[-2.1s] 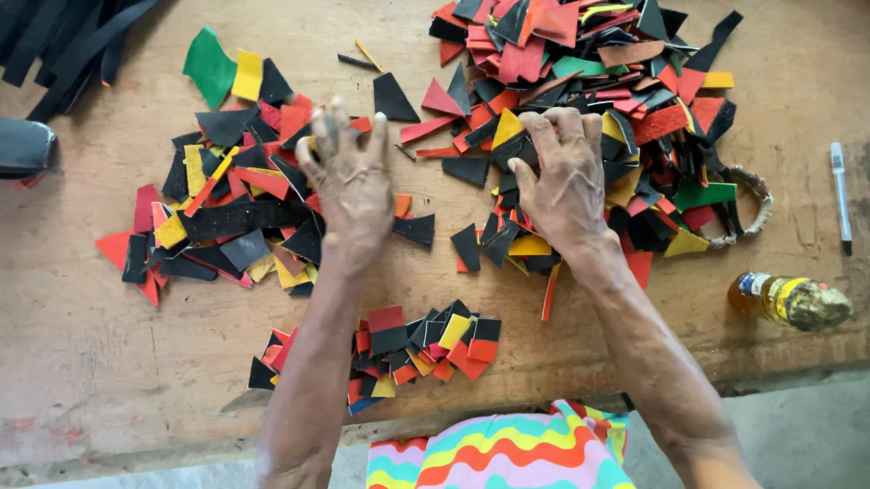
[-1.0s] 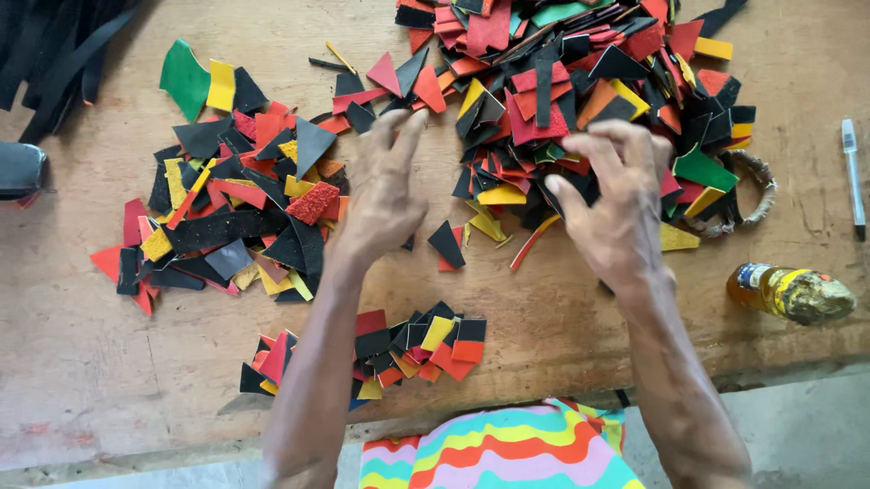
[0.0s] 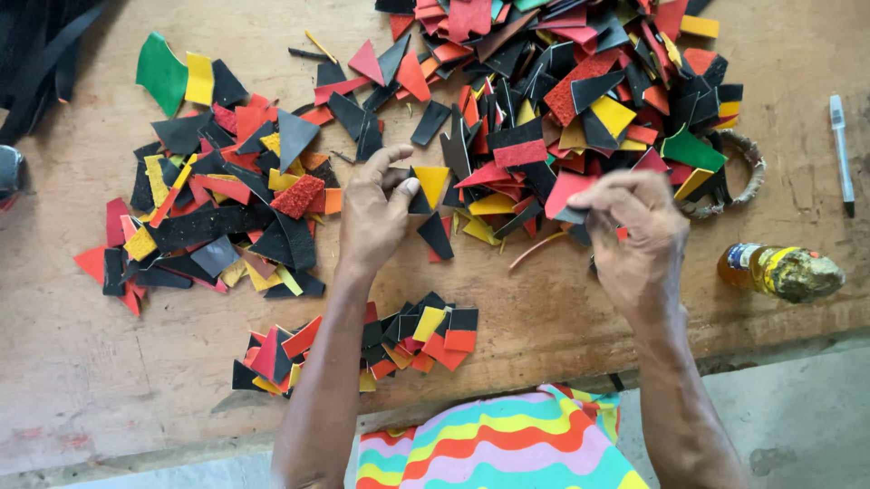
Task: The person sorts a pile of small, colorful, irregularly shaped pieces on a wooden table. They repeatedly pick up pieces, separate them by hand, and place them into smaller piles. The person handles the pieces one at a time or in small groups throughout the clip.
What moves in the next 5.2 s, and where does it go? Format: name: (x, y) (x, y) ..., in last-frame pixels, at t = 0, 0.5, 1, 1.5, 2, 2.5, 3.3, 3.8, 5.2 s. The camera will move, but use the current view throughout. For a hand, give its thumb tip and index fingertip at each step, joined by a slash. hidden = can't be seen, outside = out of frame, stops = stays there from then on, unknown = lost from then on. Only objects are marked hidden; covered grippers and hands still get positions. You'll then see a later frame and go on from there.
gray trapezoid scrap: hidden hidden hidden hidden hidden hidden hidden (492, 223) (366, 182)
left hand: (412, 184)/(412, 150) (464, 314)/(504, 282) (463, 364)/(472, 334) (422, 326)/(431, 300) (478, 233)/(482, 213) (456, 229)/(471, 209) (471, 233)/(465, 205) (465, 236)/(472, 212) (345, 208)/(362, 180)
right hand: (578, 211)/(576, 197) (550, 159)/(523, 141) (513, 187)/(526, 125) (492, 340)/(476, 306) (524, 233)/(528, 203) (564, 226)/(565, 207) (585, 250)/(591, 214) (599, 222)/(610, 213) (569, 217)/(571, 199)

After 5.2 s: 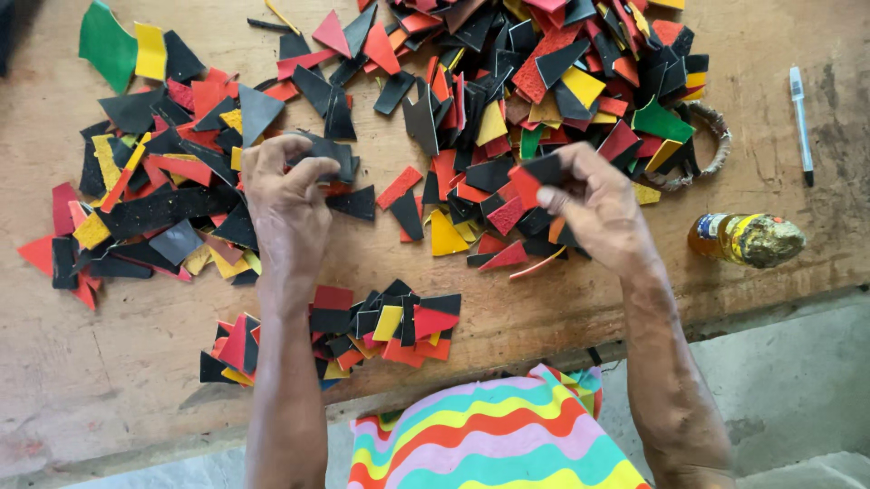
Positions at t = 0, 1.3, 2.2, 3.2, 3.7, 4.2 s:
yellow triangular scrap: (446, 235) hidden (453, 229) (371, 170) stops
left hand: (309, 184)/(325, 153) (464, 223)/(465, 200) (451, 247)/(445, 188) (426, 205)/(419, 171) (358, 180)/(357, 168) (425, 195)/(430, 169)
right hand: (540, 189)/(541, 170) (524, 229)/(520, 215) (478, 267)/(481, 245) (487, 184)/(480, 155) (483, 172)/(462, 149) (488, 175)/(511, 158)

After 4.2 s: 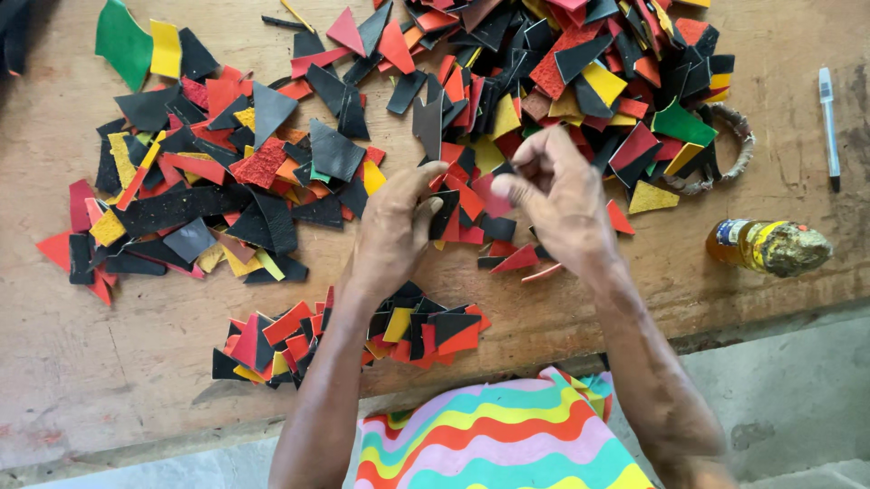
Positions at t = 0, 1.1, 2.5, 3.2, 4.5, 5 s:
left hand: (434, 202)/(440, 176) (451, 207)/(451, 189) (447, 211)/(441, 204) (452, 188)/(452, 158) (360, 175)/(350, 164) (509, 331)/(518, 298)
right hand: (498, 183)/(522, 165) (487, 226)/(487, 212) (511, 224)/(520, 204) (544, 208)/(543, 192) (496, 156)/(507, 126) (545, 295)/(548, 267)

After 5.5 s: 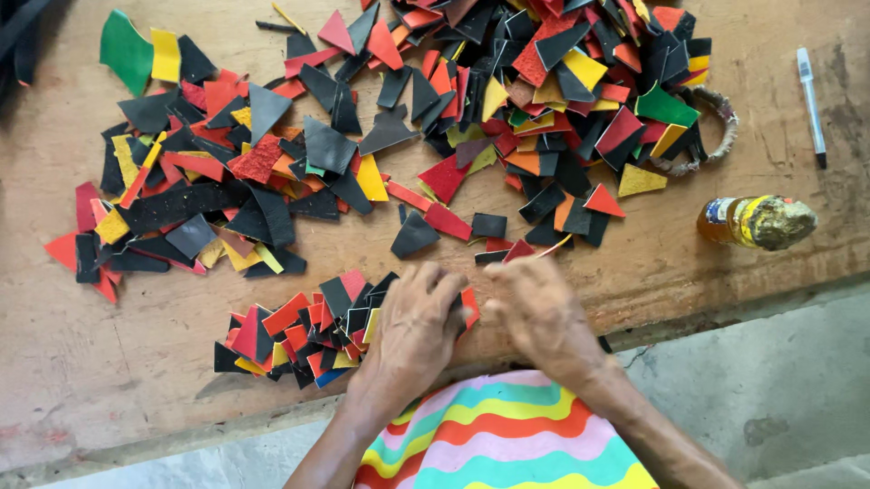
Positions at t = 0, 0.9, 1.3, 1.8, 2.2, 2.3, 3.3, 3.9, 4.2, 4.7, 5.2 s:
orange rectangular scrap: hidden (291, 181) (273, 192) stops
gray trapezoid scrap: (329, 145) (295, 135) stops
small green scrap: hidden hidden hidden hidden (460, 175) (460, 175) (460, 175) (460, 175) (456, 195) (447, 200) (447, 200)
small bunch of red and black scraps: hidden hidden hidden hidden (434, 226) (433, 231) (400, 231) (436, 229) (429, 233) (427, 222) (454, 246)
left hand: (456, 316)/(457, 287) (406, 159)/(405, 109) (370, 176)/(381, 147) (431, 223)/(440, 215) (424, 232)/(431, 217) (422, 234)/(431, 218) (380, 231)/(397, 209) (442, 227)/(442, 214) (430, 236)/(434, 201) (429, 223)/(438, 202) (451, 244)/(456, 223)
right hand: (494, 307)/(490, 273) (441, 119)/(428, 96) (523, 172)/(513, 141) (479, 218)/(493, 189) (474, 216)/(479, 184) (474, 213)/(478, 183) (454, 233)/(458, 180) (472, 223)/(471, 214) (461, 220)/(464, 184) (482, 203)/(500, 185) (502, 223)/(491, 216)

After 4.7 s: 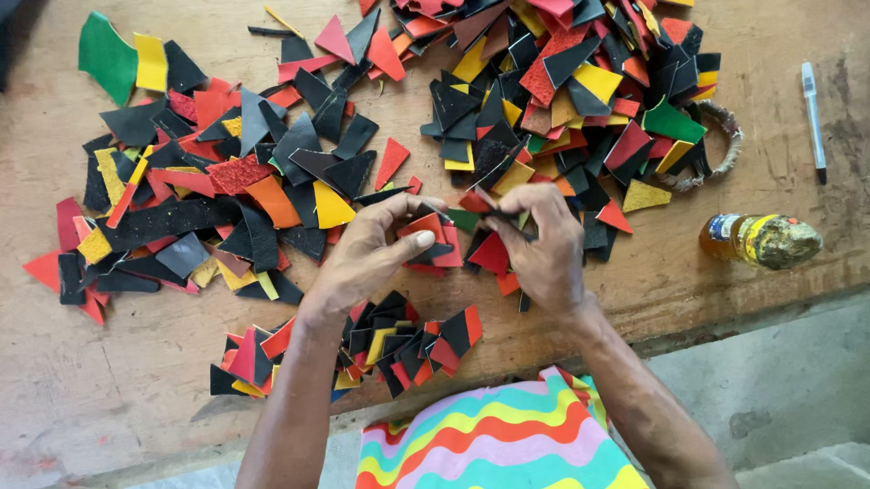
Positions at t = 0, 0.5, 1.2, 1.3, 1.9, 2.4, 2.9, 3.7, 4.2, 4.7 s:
orange rectangular scrap: (273, 202) (273, 202) (273, 202) (273, 202) (273, 202) (273, 202) (273, 202) (273, 202) (226, 207) (215, 206)
yellow triangular scrap: (330, 206) (330, 206) (330, 206) (330, 206) (330, 206) (330, 206) (330, 206) (330, 206) (250, 175) (226, 136)
small green scrap: (462, 219) (462, 219) (462, 219) (462, 219) (462, 219) (462, 219) (462, 219) (420, 205) (363, 188) hidden
yellow and black scrap: (511, 178) (511, 178) (511, 178) (508, 174) (536, 179) (458, 353) (459, 300) (476, 347) (466, 343) (466, 343)
small bunch of red and black scraps: (432, 239) (459, 265) hidden hidden hidden hidden hidden hidden hidden hidden
left hand: (434, 241)/(443, 219) (457, 263)/(461, 241) (483, 341)/(501, 296) (468, 345)/(486, 308) (452, 359)/(460, 321) (420, 325)/(431, 298) (419, 292)/(447, 232) (468, 353)/(471, 312) (324, 235)/(332, 187) (438, 198)/(439, 147)
right hand: (488, 221)/(509, 204) (509, 242)/(498, 235) (528, 176)/(533, 140) (511, 191)/(518, 151) (552, 197)/(565, 171) (469, 388)/(460, 339) (526, 313)/(554, 235) (486, 286)/(488, 227) (415, 186)/(391, 158) (495, 103)/(481, 78)

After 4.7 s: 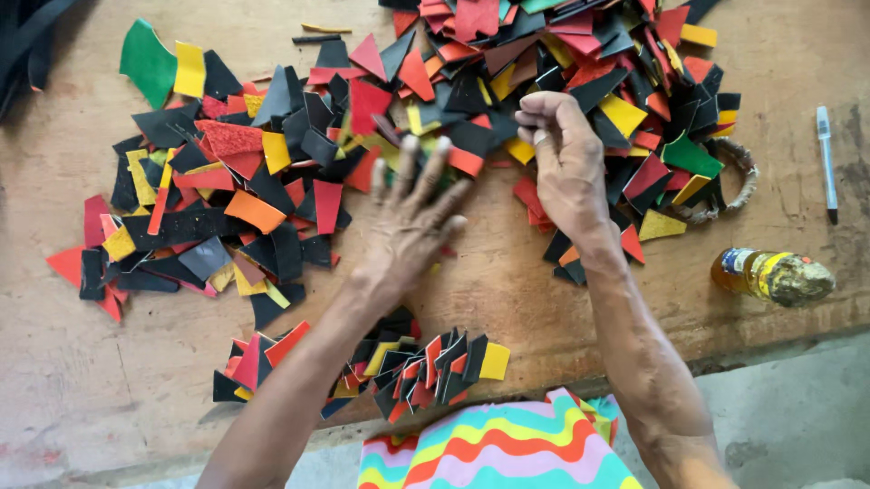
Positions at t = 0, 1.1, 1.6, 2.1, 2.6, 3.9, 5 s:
stack of red and black scraps: hidden (486, 202) (511, 178) (484, 183) (539, 182) (528, 158) (555, 165)
left hand: (466, 218)/(471, 168) (413, 183)/(409, 157) (436, 166)/(431, 141) (439, 181)/(443, 173) (435, 129)/(448, 113) (448, 164)/(468, 112) (371, 100)/(354, 44)
right hand: (531, 130)/(521, 105) (478, 214)/(478, 188) (502, 192)/(518, 155) (486, 197)/(496, 177) (519, 188)/(531, 158) (531, 164)/(529, 145) (551, 164)/(557, 147)

